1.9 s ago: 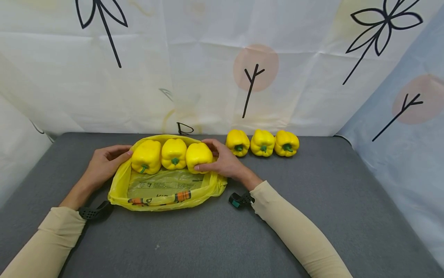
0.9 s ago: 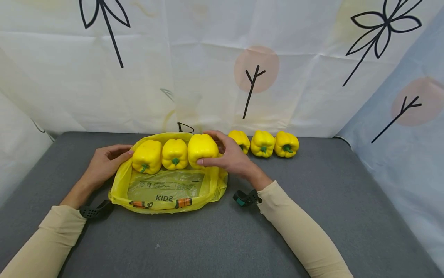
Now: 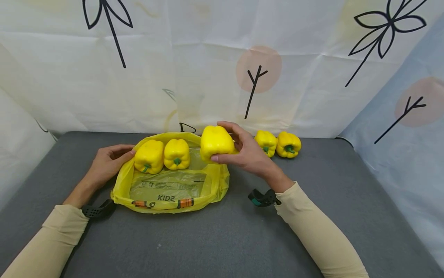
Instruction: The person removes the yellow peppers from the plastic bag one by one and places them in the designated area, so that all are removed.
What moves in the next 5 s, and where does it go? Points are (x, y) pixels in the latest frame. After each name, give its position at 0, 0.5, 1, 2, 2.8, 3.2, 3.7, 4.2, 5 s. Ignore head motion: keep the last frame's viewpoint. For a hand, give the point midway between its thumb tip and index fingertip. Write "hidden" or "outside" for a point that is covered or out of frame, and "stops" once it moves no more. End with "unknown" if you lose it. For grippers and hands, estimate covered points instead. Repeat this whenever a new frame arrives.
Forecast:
yellow bell pepper: (217, 144) (238, 146) (251, 147) (248, 158) (243, 167) stops
right hand: (214, 139) (235, 142) (249, 143) (246, 154) (241, 165) stops

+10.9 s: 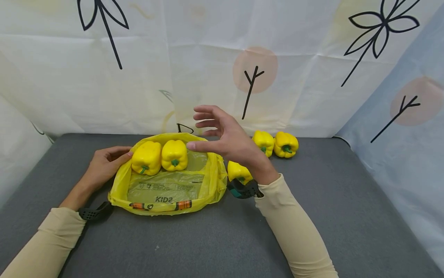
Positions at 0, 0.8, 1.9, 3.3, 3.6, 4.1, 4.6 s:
right hand: (191, 126) (177, 124) (172, 139) (172, 147) stops

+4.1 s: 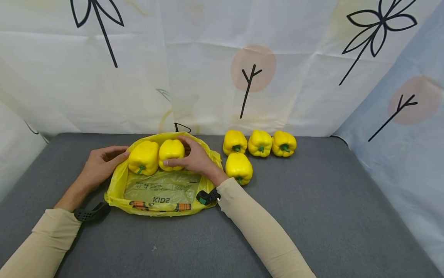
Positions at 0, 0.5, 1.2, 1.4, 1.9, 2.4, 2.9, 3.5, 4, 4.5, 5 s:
yellow bell pepper: (172, 155) (172, 155) (172, 156) (172, 156) (171, 153) (173, 148) (173, 143) (173, 140) (171, 139) (172, 138) (182, 138)
right hand: (170, 149) (169, 150) (168, 152) (168, 153) (167, 150) (170, 143) (170, 139) (169, 137) (168, 137) (167, 136) (177, 136)

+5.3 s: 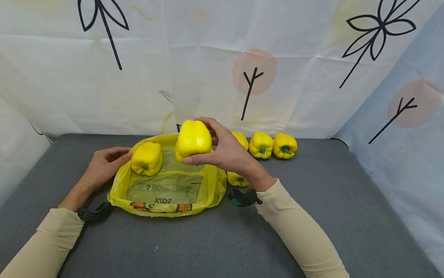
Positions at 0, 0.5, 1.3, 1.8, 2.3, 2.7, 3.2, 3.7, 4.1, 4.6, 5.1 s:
yellow bell pepper: (194, 141) (210, 142) (240, 146) (255, 146) (269, 145) (277, 144) (281, 148) (278, 152) (273, 159) (272, 166) (270, 170)
right hand: (189, 138) (206, 139) (235, 143) (250, 145) (264, 143) (273, 141) (277, 145) (275, 149) (270, 155) (268, 163) (266, 166)

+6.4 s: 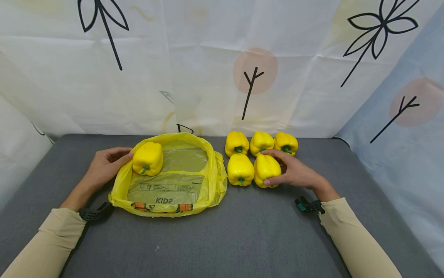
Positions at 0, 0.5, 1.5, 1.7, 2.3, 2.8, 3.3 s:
right hand: (263, 167) (263, 167) (265, 165) (265, 165) (270, 162) (274, 159) (276, 156)

